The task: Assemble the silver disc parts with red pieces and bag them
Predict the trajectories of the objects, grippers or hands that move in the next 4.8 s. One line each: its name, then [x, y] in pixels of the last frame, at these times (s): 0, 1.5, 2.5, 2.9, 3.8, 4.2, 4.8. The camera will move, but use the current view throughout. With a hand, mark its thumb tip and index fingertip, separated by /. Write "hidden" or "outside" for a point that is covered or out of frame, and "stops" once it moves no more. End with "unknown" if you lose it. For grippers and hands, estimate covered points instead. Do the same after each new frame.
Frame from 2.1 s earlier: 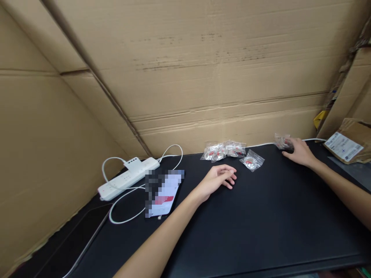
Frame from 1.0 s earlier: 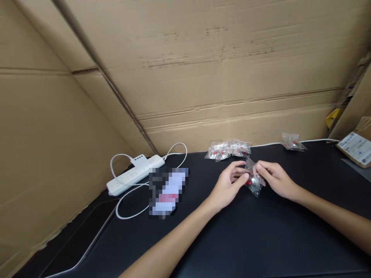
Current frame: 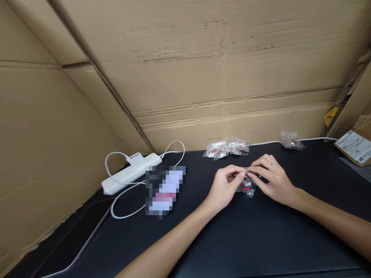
small clear plastic bag: [247, 184] [246, 173] [241, 166] [237, 167] [236, 166] [238, 176] [237, 173]
silver disc with red center: [247, 184] [243, 177] [239, 167] [237, 167] [245, 164] [245, 169] [247, 171]
left hand: [249, 173]/[250, 174] [240, 169]/[242, 164] [237, 164]/[236, 163] [236, 162]/[238, 162] [233, 163]/[232, 163] [245, 174]/[242, 171] [242, 171]/[241, 168]
right hand: [252, 174]/[246, 172] [249, 170]/[251, 173] [252, 165]/[247, 167] [251, 170]/[241, 166] [254, 165]/[251, 161] [253, 167]/[250, 165] [251, 169]/[249, 169]

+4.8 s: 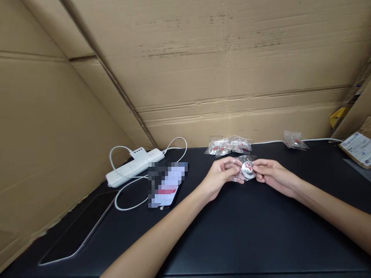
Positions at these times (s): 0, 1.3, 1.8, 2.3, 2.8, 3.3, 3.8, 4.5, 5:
small clear plastic bag: [239, 171] [215, 166] stops
left hand: [243, 169]/[243, 166] [244, 174]/[244, 156] [251, 181]/[250, 165] [253, 181]/[246, 165] [252, 178]/[246, 163] [254, 183]/[251, 165] [254, 184]/[251, 167] stops
right hand: [253, 168]/[250, 167] [255, 162]/[254, 165] [251, 168]/[247, 168] [250, 170]/[250, 171] [252, 168]/[255, 169] [247, 172]/[246, 167] [249, 173]/[243, 171] [250, 173]/[246, 171] [251, 173]/[247, 173]

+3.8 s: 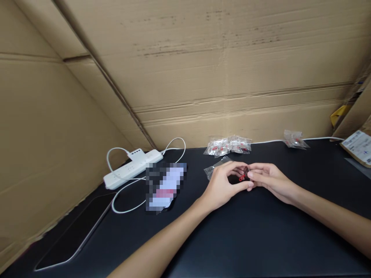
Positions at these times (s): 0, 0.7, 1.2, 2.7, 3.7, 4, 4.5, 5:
silver disc with red center: [245, 173] [245, 173] [247, 175] [254, 172] [250, 177] [250, 177] [249, 175] [256, 173]
left hand: [254, 185]/[251, 168] [252, 184]/[251, 169] [253, 184]/[250, 169] [242, 177]/[250, 176] [249, 174]/[245, 173] [252, 175]/[249, 172] [254, 186]/[252, 174] [244, 180]/[244, 167]
right hand: [248, 175]/[243, 172] [250, 174]/[246, 172] [250, 174]/[247, 174] [251, 172]/[250, 172] [249, 180]/[243, 178] [250, 179]/[246, 181] [249, 180]/[251, 180] [257, 164]/[255, 164]

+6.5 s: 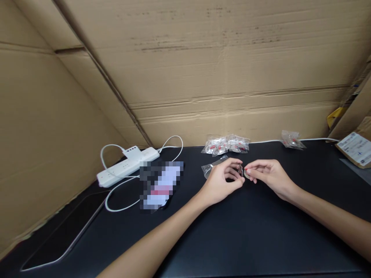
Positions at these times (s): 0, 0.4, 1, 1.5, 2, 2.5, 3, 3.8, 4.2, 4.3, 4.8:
silver disc with red center: [248, 173] [246, 173] [248, 174] [247, 172] [247, 170] [248, 172] [251, 173] [250, 167] [246, 169] [249, 167] [243, 167]
left hand: [244, 181]/[244, 165] [248, 182]/[249, 164] [250, 184]/[253, 164] [250, 183]/[252, 162] [250, 180]/[252, 162] [250, 180]/[249, 163] [245, 181]/[246, 167] [245, 183]/[244, 163] [249, 176]/[249, 159] [250, 180]/[250, 153] [248, 178]/[248, 158]
right hand: [247, 171]/[246, 170] [245, 176]/[245, 175] [247, 175]/[246, 177] [245, 176]/[249, 178] [250, 171]/[248, 177] [247, 175]/[249, 172] [250, 170]/[246, 168] [252, 165]/[255, 165] [249, 168]/[250, 166] stops

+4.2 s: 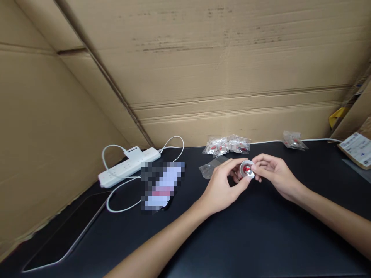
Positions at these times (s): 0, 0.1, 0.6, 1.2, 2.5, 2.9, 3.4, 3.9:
small red piece: [246, 169] [250, 166] [246, 166] hidden [254, 160] [251, 166] [251, 174] hidden
left hand: [250, 177]/[251, 160] [252, 181]/[251, 154] [250, 179]/[250, 159] [255, 185]/[253, 162] [248, 179]/[248, 163] [248, 179]/[247, 162] [251, 183]/[250, 164] [254, 187]/[253, 166]
right hand: [251, 169]/[252, 166] [252, 168]/[252, 166] [252, 168]/[251, 165] [249, 177]/[247, 176] [258, 160]/[253, 157] [255, 165]/[250, 163] [251, 172]/[248, 171] [248, 180]/[248, 180]

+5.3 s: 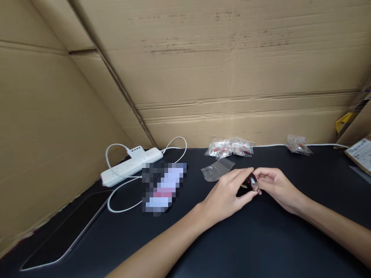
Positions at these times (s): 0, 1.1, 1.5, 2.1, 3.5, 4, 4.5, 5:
silver disc with red center: [253, 182] [252, 180] [251, 180] [253, 182] [250, 176] [252, 177] [249, 174] [249, 177]
left hand: [255, 192]/[257, 170] [255, 191]/[256, 169] [256, 190]/[255, 168] [257, 194]/[257, 170] [256, 189]/[254, 167] [258, 190]/[253, 172] [257, 186]/[250, 169] [258, 187]/[256, 168]
right hand: [251, 182]/[252, 185] [250, 182]/[251, 186] [252, 181]/[247, 177] [251, 183]/[254, 188] [252, 181]/[249, 175] [252, 180]/[247, 178] [255, 175]/[251, 172] [254, 178]/[252, 176]

